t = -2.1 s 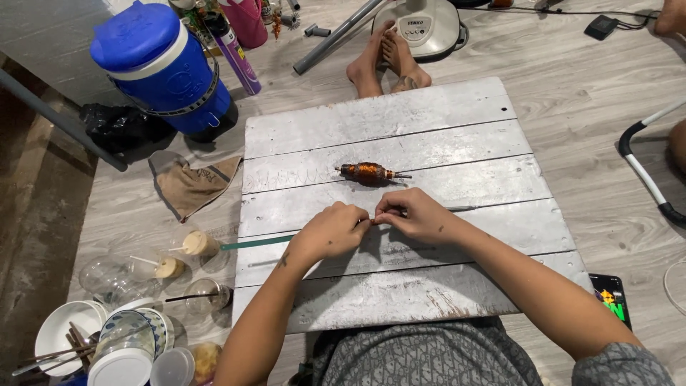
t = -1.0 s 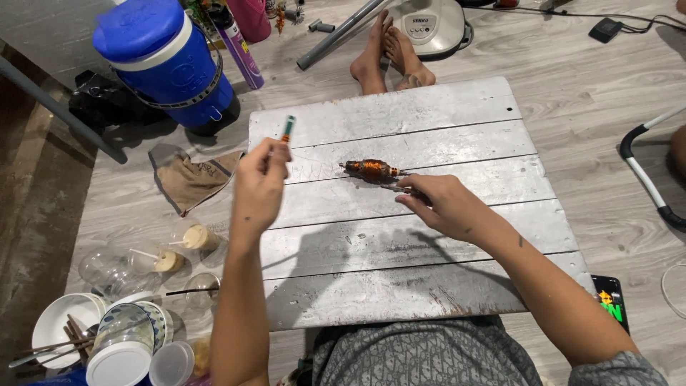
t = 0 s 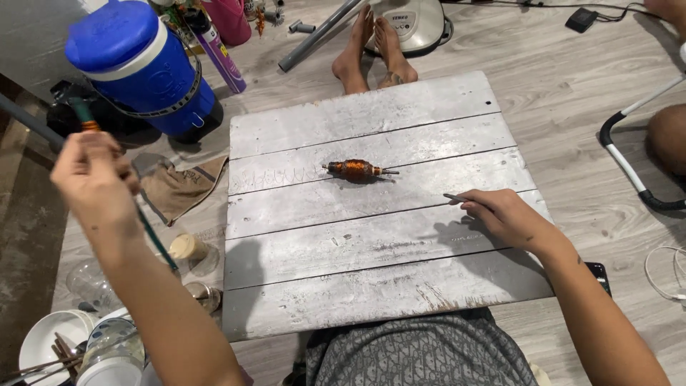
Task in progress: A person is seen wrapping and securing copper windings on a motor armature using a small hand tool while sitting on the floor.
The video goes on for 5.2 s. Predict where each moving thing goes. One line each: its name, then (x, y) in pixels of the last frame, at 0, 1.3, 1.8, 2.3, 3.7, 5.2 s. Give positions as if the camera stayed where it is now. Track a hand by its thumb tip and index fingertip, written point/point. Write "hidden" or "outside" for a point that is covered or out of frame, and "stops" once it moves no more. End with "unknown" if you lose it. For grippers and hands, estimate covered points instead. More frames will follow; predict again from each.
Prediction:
green hacksaw blade wound with copper wire: (129, 195) hidden (178, 160) (298, 210) (317, 222) (306, 230)
thin gray metal rod: (491, 206) (499, 194) (488, 185) (486, 193) stops
right hand: (466, 210)/(455, 203) (481, 198)/(479, 194) (463, 174)/(464, 163) (373, 201)/(359, 205) (374, 187)/(373, 188) (374, 193)/(372, 195)

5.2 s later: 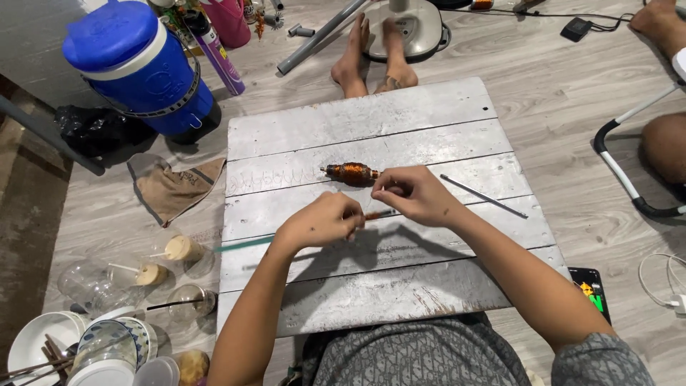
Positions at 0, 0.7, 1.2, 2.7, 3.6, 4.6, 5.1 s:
green hacksaw blade wound with copper wire: (308, 231) (305, 225) (325, 225) (300, 226) (304, 232) (311, 219) (296, 214)
left hand: (358, 219)/(358, 231) (351, 193)/(353, 206) (362, 212)/(367, 226) (349, 201)/(351, 214) (360, 227)/(361, 238) (351, 207)/(354, 224) (338, 186)/(345, 200)
right hand: (377, 196)/(375, 198) (376, 194)/(375, 197) (369, 200)/(372, 201) (369, 209)/(368, 215) (373, 203)/(372, 207) (364, 205)/(366, 210) (367, 207)/(367, 213)

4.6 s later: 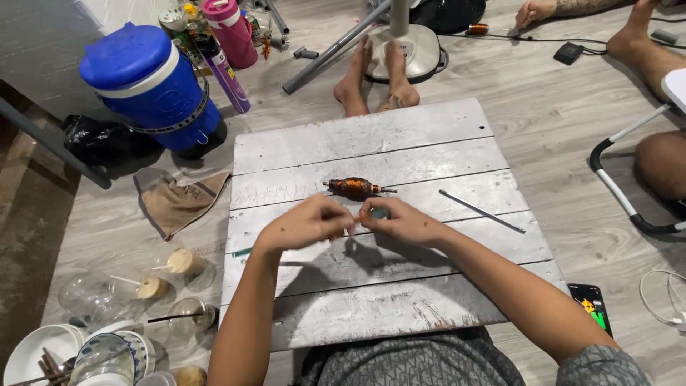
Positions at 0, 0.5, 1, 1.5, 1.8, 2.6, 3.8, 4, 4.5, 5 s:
green hacksaw blade wound with copper wire: (311, 233) (296, 228) (292, 236) (299, 253) (294, 228) (295, 231) (321, 245) (298, 251) (303, 231) (302, 208)
left hand: (350, 221)/(353, 238) (337, 201)/(344, 214) (339, 209)/(342, 225) (355, 249)/(354, 266) (334, 197)/(340, 212) (336, 199)/(342, 214) (372, 245)/(364, 263) (359, 233)/(358, 245) (345, 195)/(349, 213) (328, 178)/(335, 195)
right hand: (362, 219)/(364, 224) (365, 221)/(365, 227) (367, 224)/(367, 228) (369, 227)/(367, 227) (368, 222)/(365, 220) (365, 217)/(366, 221) (369, 221)/(374, 226) (369, 222)/(370, 226) (371, 216)/(372, 219) (373, 207)/(371, 205)

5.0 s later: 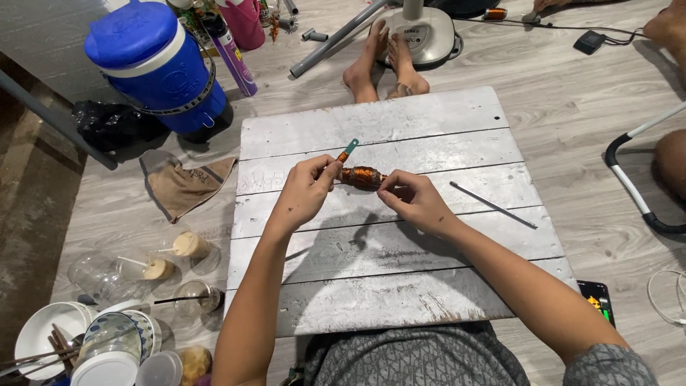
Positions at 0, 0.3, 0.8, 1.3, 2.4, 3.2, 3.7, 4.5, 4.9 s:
green hacksaw blade wound with copper wire: (310, 193) (308, 192) (310, 202) (307, 194) (307, 192) (324, 224) (309, 230) (316, 201) (314, 194)
left hand: (337, 164)/(343, 181) (332, 160)/(340, 179) (345, 170)/(349, 188) (334, 164)/(340, 182) (333, 163)/(340, 178) (367, 211)/(371, 227) (362, 216)/(370, 216) (344, 174)/(349, 183) (337, 167)/(345, 174)
right hand: (382, 194)/(380, 192) (383, 195)/(380, 186) (387, 184)/(391, 156) (393, 177)/(388, 171) (398, 170)/(404, 154) (382, 200)/(379, 198) (382, 206)/(379, 205) (383, 191)/(379, 188) (387, 187)/(383, 171)

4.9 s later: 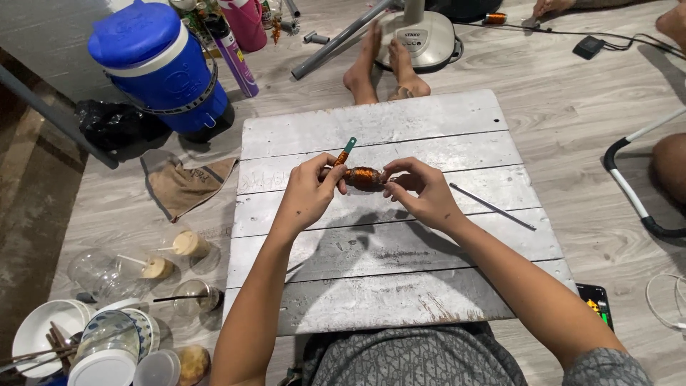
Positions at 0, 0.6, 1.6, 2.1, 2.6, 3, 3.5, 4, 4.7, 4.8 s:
green hacksaw blade wound with copper wire: (315, 193) (335, 217) (335, 212) (335, 208) (345, 209) (344, 210) (328, 225) (324, 230) stops
left hand: (339, 166)/(347, 173) (371, 192)/(368, 204) (363, 184)/(368, 196) (368, 181)/(369, 190) (376, 181)/(380, 189) (372, 182)/(378, 187) (372, 187)/(375, 192) (375, 193)/(377, 198) (373, 191)/(375, 194) (371, 189)/(373, 193)
right hand: (389, 187)/(385, 170) (381, 196)/(379, 195) (385, 195)/(383, 183) (391, 191)/(393, 185) (388, 187)/(414, 193) (386, 194)/(407, 195) (387, 194)/(383, 189) (390, 199)/(381, 191) (393, 199)/(386, 187) (395, 197)/(387, 187)

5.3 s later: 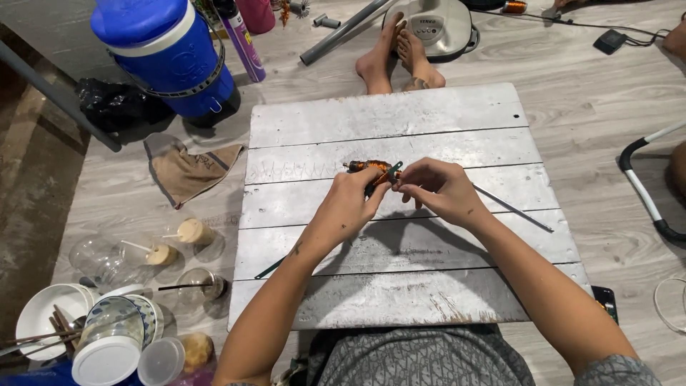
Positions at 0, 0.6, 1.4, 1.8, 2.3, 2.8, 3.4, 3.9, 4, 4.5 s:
green hacksaw blade wound with copper wire: (331, 219) (341, 215) (345, 219) (344, 209) (334, 217) (333, 218) (334, 212) (337, 206) (338, 207) (346, 209)
left hand: (383, 183)/(386, 185) (388, 176)/(390, 176) (390, 182)/(390, 177) (390, 178)/(391, 175) (389, 189)/(394, 195) (387, 189)/(393, 197) (384, 179)/(391, 184) (379, 177)/(386, 179) (378, 177)/(386, 179) (386, 180)/(394, 185)
right hand: (404, 189)/(401, 176) (402, 178)/(408, 168) (403, 177)/(415, 175) (411, 174)/(413, 159) (413, 189)/(403, 181) (407, 197)/(405, 188) (411, 188)/(411, 179) (414, 189)/(401, 184) (411, 189)/(400, 185) (398, 187)/(395, 183)

